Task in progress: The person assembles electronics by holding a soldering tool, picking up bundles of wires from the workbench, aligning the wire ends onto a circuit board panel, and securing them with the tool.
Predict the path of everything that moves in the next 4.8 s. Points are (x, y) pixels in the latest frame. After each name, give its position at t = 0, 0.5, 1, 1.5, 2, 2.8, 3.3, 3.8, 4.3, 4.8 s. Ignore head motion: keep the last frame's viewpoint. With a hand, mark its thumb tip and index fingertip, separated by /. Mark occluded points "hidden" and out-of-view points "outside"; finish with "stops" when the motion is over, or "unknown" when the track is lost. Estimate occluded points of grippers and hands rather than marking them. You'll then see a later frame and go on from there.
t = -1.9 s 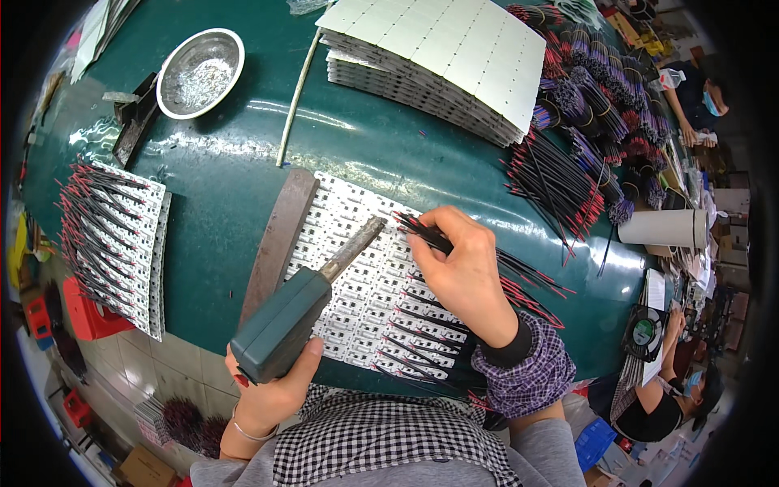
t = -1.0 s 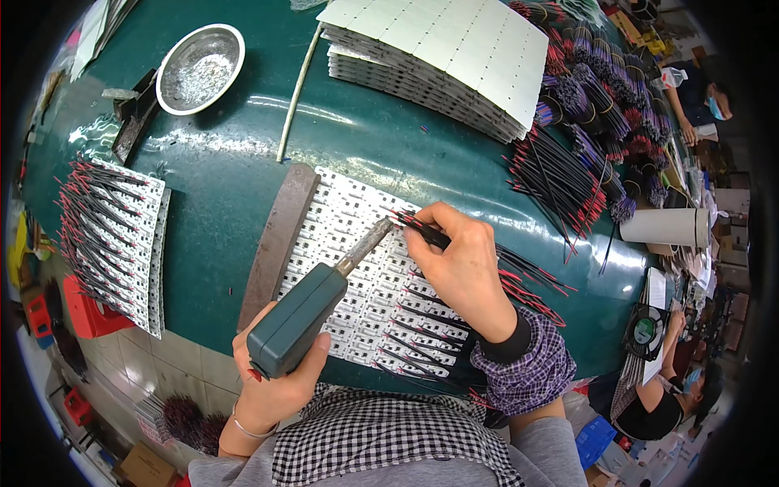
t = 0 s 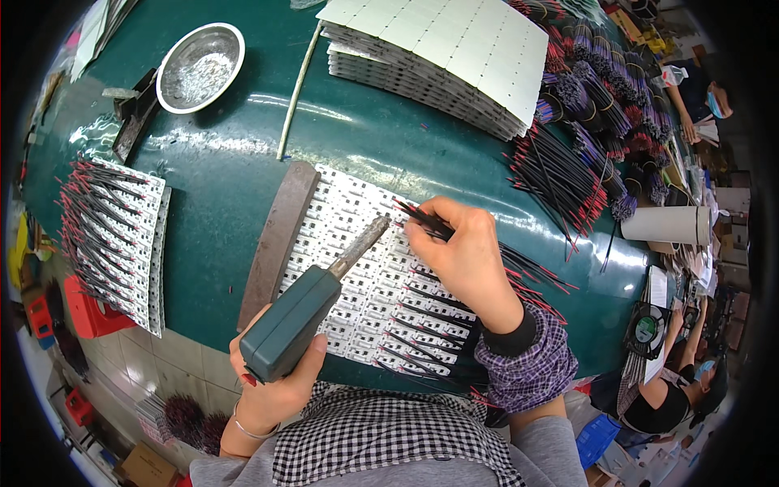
green soldering gun: (303, 308) (302, 311) (275, 314) (289, 319) (295, 321) (305, 321) (299, 323) (285, 329) (275, 331) (273, 328)
bundle of black and red wires: (436, 225) (436, 223) (440, 242) (433, 248) (432, 251) (432, 251) (437, 240) (435, 243) (432, 254) (435, 229)
left hand: (321, 339)/(310, 315) (319, 340)/(309, 321) (305, 349)/(282, 314) (313, 352)/(294, 322) (315, 354)/(297, 324) (320, 349)/(310, 330) (316, 351)/(305, 330) (308, 360)/(297, 343) (305, 362)/(282, 329) (301, 358)/(283, 329)
right hand: (414, 225)/(420, 218) (412, 226)/(419, 221) (428, 245)/(429, 235) (410, 248)/(418, 238) (410, 250)/(416, 243) (410, 249)/(416, 242) (413, 242)/(420, 236) (412, 245)/(420, 238) (418, 258)/(420, 247) (422, 236)/(432, 222)

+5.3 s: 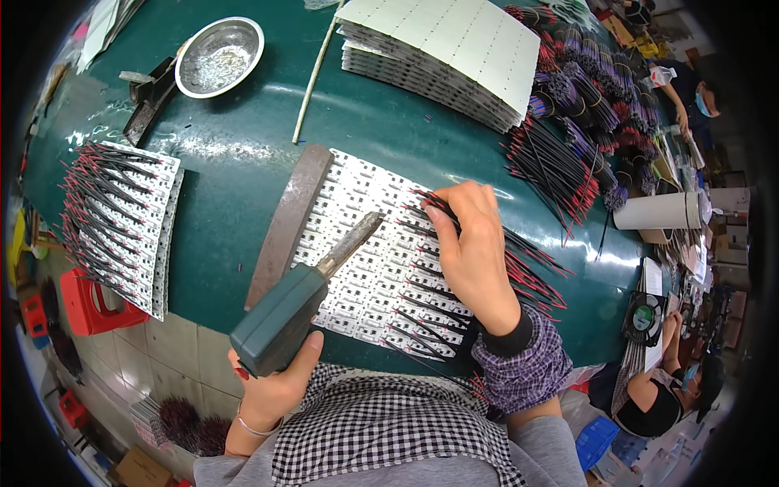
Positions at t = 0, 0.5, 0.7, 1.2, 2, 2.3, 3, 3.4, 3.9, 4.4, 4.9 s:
green soldering gun: (292, 304) (312, 297) (314, 300) (291, 303) (299, 309) (304, 310) (298, 316) (308, 317) (280, 320) (286, 324) (300, 325)
bundle of black and red wires: (443, 208) (426, 229) (426, 228) (426, 227) (427, 242) (424, 241) (422, 241) (423, 243) (427, 246) (426, 259) (424, 259)
left hand: (316, 336)/(299, 308) (329, 330)/(318, 316) (329, 330)/(315, 311) (317, 336)/(303, 313) (320, 339)/(306, 315) (323, 340)/(310, 323) (319, 347)/(307, 328) (322, 344)/(310, 325) (307, 353)/(289, 323) (311, 354)/(295, 327) (317, 355)/(307, 335)
right hand: (436, 212)/(440, 193) (410, 226)/(418, 220) (408, 224)/(416, 221) (411, 226)/(418, 220) (413, 243)/(415, 230) (410, 244)/(412, 231) (409, 245)/(412, 231) (411, 243)/(410, 232) (420, 248)/(418, 232) (405, 257)/(411, 247) (404, 257)/(411, 250)

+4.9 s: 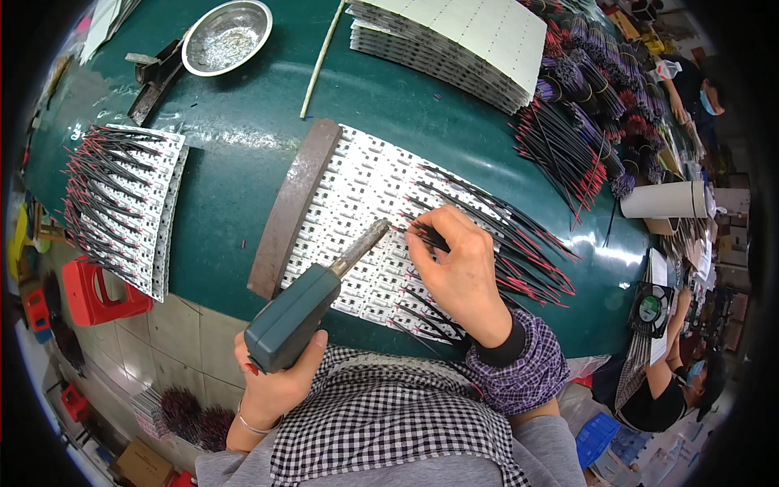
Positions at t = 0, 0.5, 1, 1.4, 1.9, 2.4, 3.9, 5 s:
green soldering gun: (304, 304) (294, 310) (307, 312) (283, 317) (285, 319) (300, 320) (279, 330) (292, 336)
bundle of black and red wires: (433, 237) (433, 236) (437, 232) (438, 235) (426, 253) (425, 253) (429, 264) (419, 271)
left hand: (321, 336)/(311, 316) (318, 344)/(309, 331) (322, 339)/(310, 321) (312, 346)/(297, 324) (308, 349)/(293, 320) (316, 351)/(305, 328) (304, 365)/(285, 330) (311, 365)/(300, 344)
right hand: (412, 235)/(420, 228) (413, 235)/(420, 227) (413, 235)/(417, 226) (421, 235)/(423, 227) (407, 252)/(410, 242) (404, 252)/(412, 244) (412, 264)/(412, 252) (399, 267)/(403, 264)

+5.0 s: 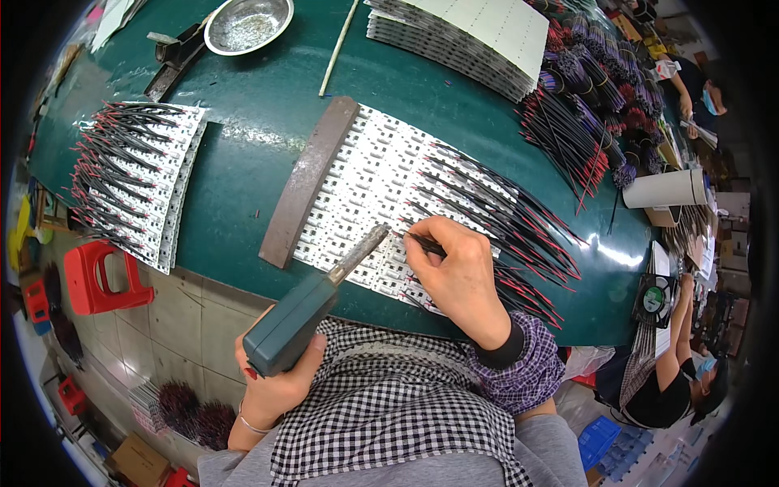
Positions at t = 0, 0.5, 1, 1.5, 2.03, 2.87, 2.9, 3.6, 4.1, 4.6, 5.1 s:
green soldering gun: (301, 312) (307, 313) (288, 317) (292, 320) (302, 324) (289, 331) (286, 331) (286, 332) (290, 332) (298, 337) (295, 340)
bundle of black and red wires: (431, 246) (435, 236) (438, 245) (426, 260) (422, 258) (420, 258) (420, 258) (419, 280) (417, 279) (416, 276) (418, 270)
left hand: (319, 342)/(309, 320) (320, 340)/(311, 322) (313, 354)/(298, 327) (313, 350)/(297, 324) (315, 353)/(305, 331) (312, 360)/(301, 342) (311, 360)/(299, 342) (305, 365)/(287, 334) (305, 364)/(289, 334) (310, 366)/(301, 347) (308, 366)/(298, 348)
right hand: (411, 241)/(416, 239) (413, 236)/(416, 229) (422, 245)/(419, 232) (406, 257)/(409, 249) (406, 255)/(408, 250) (405, 256)/(406, 251) (404, 256)/(406, 251) (400, 270)/(400, 265) (398, 270)/(402, 269) (397, 267)/(401, 266) (399, 265)/(401, 260)

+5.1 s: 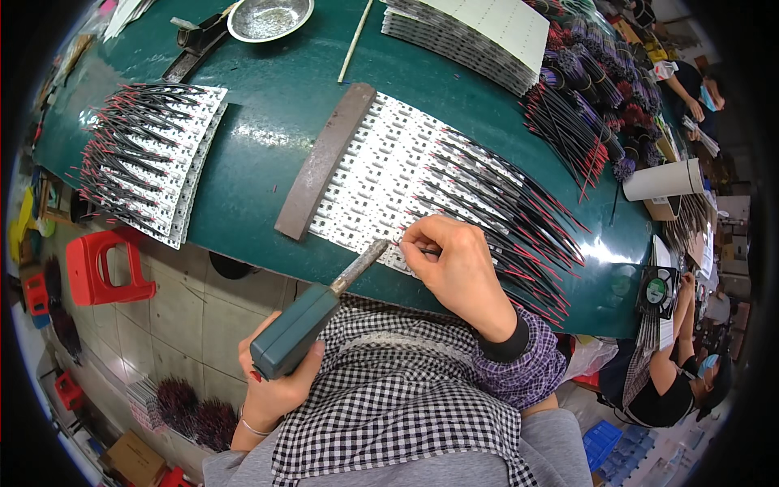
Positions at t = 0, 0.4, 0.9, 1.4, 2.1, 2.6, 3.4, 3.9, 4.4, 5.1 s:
green soldering gun: (306, 319) (289, 321) (227, 205) (252, 189) (245, 233) (207, 235) (227, 210) (241, 198) (252, 197) (254, 200)
white circuit board panel: (410, 191) (410, 191) (426, 195) (429, 202) (470, 239) (477, 232) (469, 233) stops
thick bundle of black and red wires: hidden hidden hidden hidden hidden hidden (569, 134) (591, 127) (626, 179) (632, 183)
left hand: (317, 346)/(309, 327) (311, 350)/(299, 330) (268, 240)/(242, 198) (292, 225)/(276, 183) (296, 266)/(278, 229) (252, 269)/(236, 230) (277, 233)/(257, 197) (292, 239)/(260, 186) (298, 239)/(276, 192) (299, 242)/(282, 199)
right hand: (411, 245)/(413, 240) (413, 245)/(416, 245) (414, 251)/(413, 196) (431, 258)/(420, 218) (483, 296)/(471, 259) (491, 279)/(489, 229) (523, 129)/(542, 108) (577, 120)/(588, 115) (619, 158)/(616, 161) (637, 161)/(623, 156)

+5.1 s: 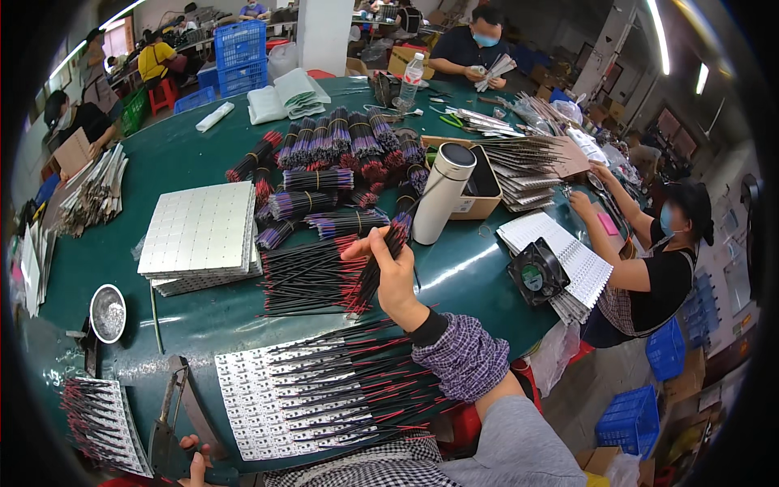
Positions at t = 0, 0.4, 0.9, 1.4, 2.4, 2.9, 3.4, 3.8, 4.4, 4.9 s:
green soldering gun: (163, 442) (165, 442) (165, 444) (166, 445) (168, 480) outside outside outside outside outside
thick bundle of black and red wires: (385, 254) (373, 263) (364, 270) (405, 260) (320, 298) (338, 430) (331, 436) stops
left hand: (198, 455)/(177, 435) (201, 453)/(182, 435) (201, 454)/(181, 434) (200, 455)/(181, 438) outside/(181, 472) outside outside outside outside outside
right hand: (371, 233)/(358, 243) (345, 256)/(350, 243) (340, 263)/(343, 266) (393, 232)/(388, 238) (293, 330)/(288, 324) (330, 439)/(318, 432) (324, 440)/(312, 434) (329, 444)/(316, 435) (322, 443)/(316, 434) (322, 442)/(317, 433)

